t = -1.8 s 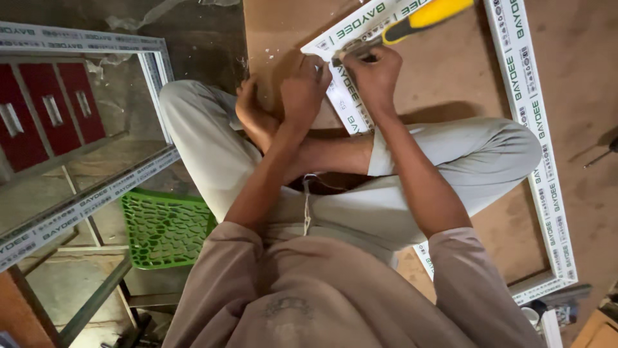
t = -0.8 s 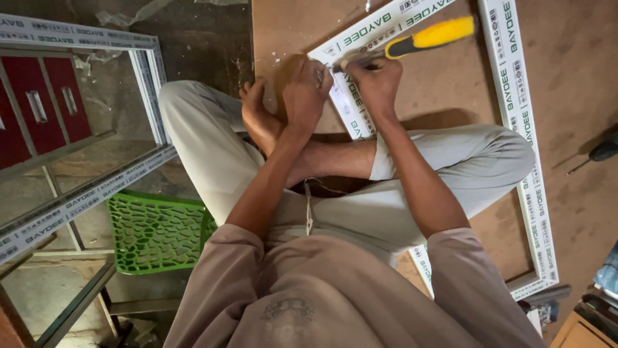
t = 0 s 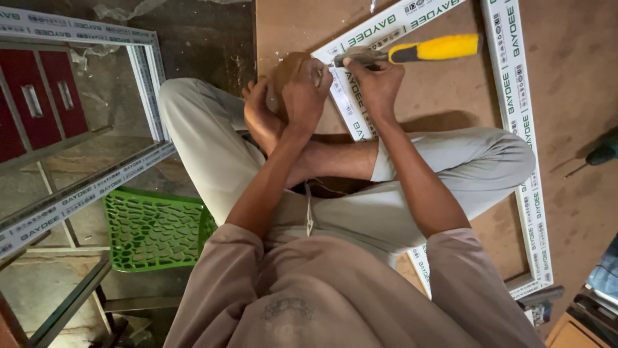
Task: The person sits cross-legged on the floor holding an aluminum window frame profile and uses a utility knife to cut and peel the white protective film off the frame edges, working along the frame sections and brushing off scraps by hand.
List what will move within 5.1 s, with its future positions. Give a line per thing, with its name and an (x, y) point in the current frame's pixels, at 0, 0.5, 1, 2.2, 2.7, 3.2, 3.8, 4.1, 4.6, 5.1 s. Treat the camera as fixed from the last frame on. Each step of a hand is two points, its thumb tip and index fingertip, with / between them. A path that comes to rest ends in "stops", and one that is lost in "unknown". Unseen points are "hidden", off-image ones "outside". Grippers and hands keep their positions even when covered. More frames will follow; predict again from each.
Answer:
chisel with yellow and black handle: (406, 53) (405, 49) (398, 50) (399, 52) (401, 56) (403, 48) (399, 49) (398, 50) (437, 47) (482, 72)
left hand: (327, 69)/(320, 69) (325, 68)/(318, 66) (323, 66)/(316, 63) (316, 64)/(308, 62) (316, 66)/(309, 62) (318, 67)/(310, 65) (313, 64)/(306, 62) (312, 64)/(304, 61) (296, 60)/(290, 56) (322, 63)/(325, 50)
right hand: (348, 63)/(352, 59) (348, 63)/(351, 62) (343, 66)/(345, 63) (343, 63)/(349, 70) (344, 65)/(349, 76) (344, 60)/(348, 68) (342, 61)/(347, 72) (341, 60)/(346, 70) (369, 47)/(375, 45) (408, 57)/(416, 57)

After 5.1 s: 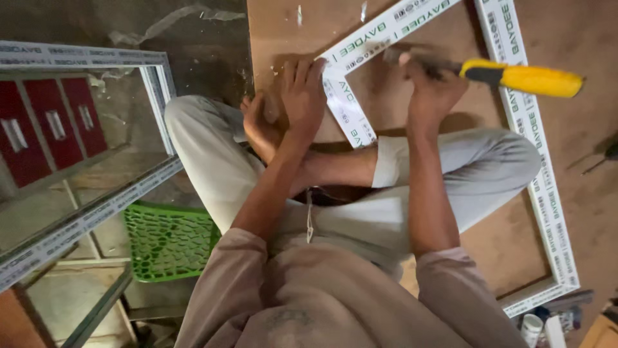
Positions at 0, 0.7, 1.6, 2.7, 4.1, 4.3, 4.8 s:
chisel with yellow and black handle: (481, 72) (475, 64) (459, 53) (452, 46) (407, 54) (408, 59) (414, 62)
left hand: (319, 73)/(321, 61) (325, 66)/(320, 57) (331, 66)/(328, 65) (330, 67)/(325, 61) (329, 66)/(327, 62) (332, 68)/(328, 66) (336, 69)/(332, 63)
right hand: (404, 62)/(412, 62) (400, 50)/(408, 55) (389, 55)/(393, 59) (384, 52)/(388, 60) (351, 65)/(354, 61) (354, 65)/(357, 61) (357, 65)/(361, 63)

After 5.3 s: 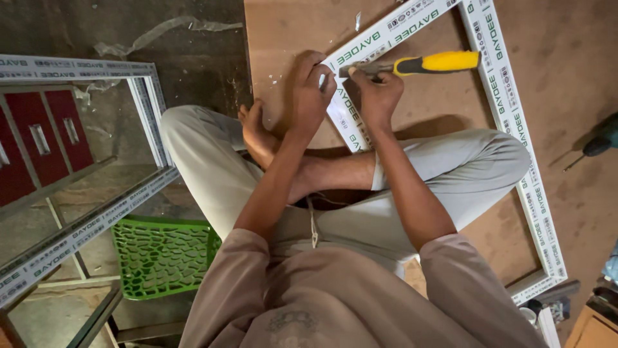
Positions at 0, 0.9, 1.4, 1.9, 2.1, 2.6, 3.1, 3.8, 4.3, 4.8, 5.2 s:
chisel with yellow and black handle: (408, 67) (400, 84) (402, 83) (399, 82) (399, 81) (398, 79) (396, 76) (397, 84) (399, 83) (396, 78) (394, 82)
left hand: (330, 76)/(327, 71) (329, 75)/(326, 71) (328, 74)/(326, 70) (327, 72)/(324, 68) (327, 72)/(323, 69) (325, 71)/(322, 68) (325, 71)/(321, 67) (323, 71)/(319, 66) (321, 70)/(317, 65) (320, 68)/(315, 65) (316, 68)/(312, 64)

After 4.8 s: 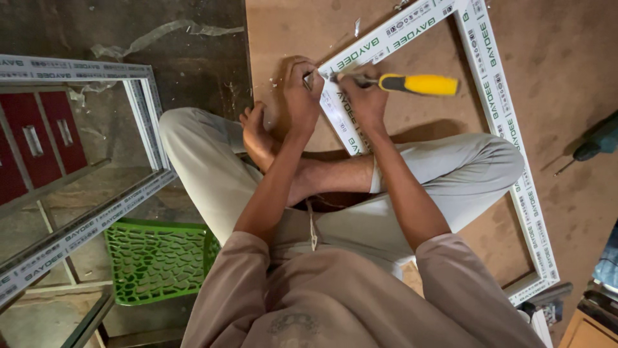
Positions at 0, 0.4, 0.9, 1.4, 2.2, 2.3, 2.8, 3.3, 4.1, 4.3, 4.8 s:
left hand: (319, 72)/(314, 69) (315, 72)/(311, 69) (311, 70)/(309, 68) (313, 69)/(311, 66) (312, 70)/(309, 68) (311, 69)/(309, 66) (309, 69)/(308, 68) (307, 68)/(306, 68) (304, 69)/(303, 67) stops
right hand: (340, 78)/(349, 82) (340, 78)/(349, 82) (340, 79)/(348, 83) (342, 75)/(343, 70) (339, 78)/(337, 72) stops

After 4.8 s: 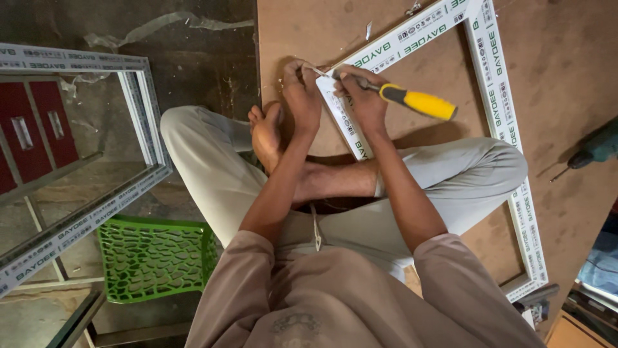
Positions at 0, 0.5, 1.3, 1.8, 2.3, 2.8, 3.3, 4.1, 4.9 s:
chisel with yellow and black handle: (394, 94) (390, 97) (389, 91) (390, 87) (391, 87) (386, 92) (382, 97) (510, 165) (543, 184)
left hand: (306, 67)/(306, 65) (304, 65)/(305, 66) (302, 67)/(304, 65) (295, 73)/(300, 69) (295, 75)/(300, 71) (292, 75)/(296, 72) (289, 74)/(293, 71) (265, 72)/(271, 70) (304, 78)/(295, 59)
right hand: (343, 76)/(340, 70) (342, 76)/(338, 71) (340, 78)/(336, 72) (339, 78)/(334, 72) (338, 79)/(335, 74) (334, 79)/(330, 74) (334, 80)/(331, 73) (495, 98)/(497, 90) (562, 113)/(563, 105)

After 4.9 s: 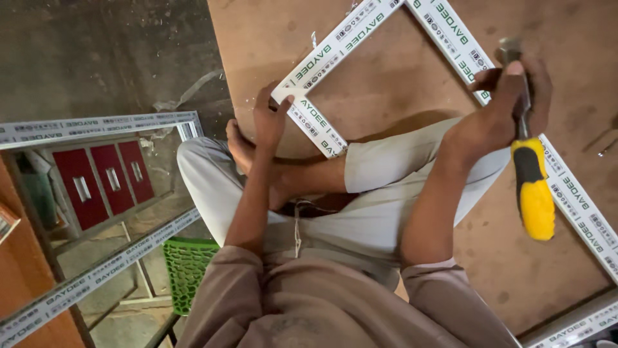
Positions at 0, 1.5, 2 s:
chisel with yellow and black handle: (527, 153) (412, 153) (398, 122)
left hand: (290, 97)/(279, 83) (352, 136)/(358, 137) (353, 125)/(340, 117)
right hand: (518, 66)/(525, 56) (377, 158)/(382, 136) (403, 136)/(398, 113)

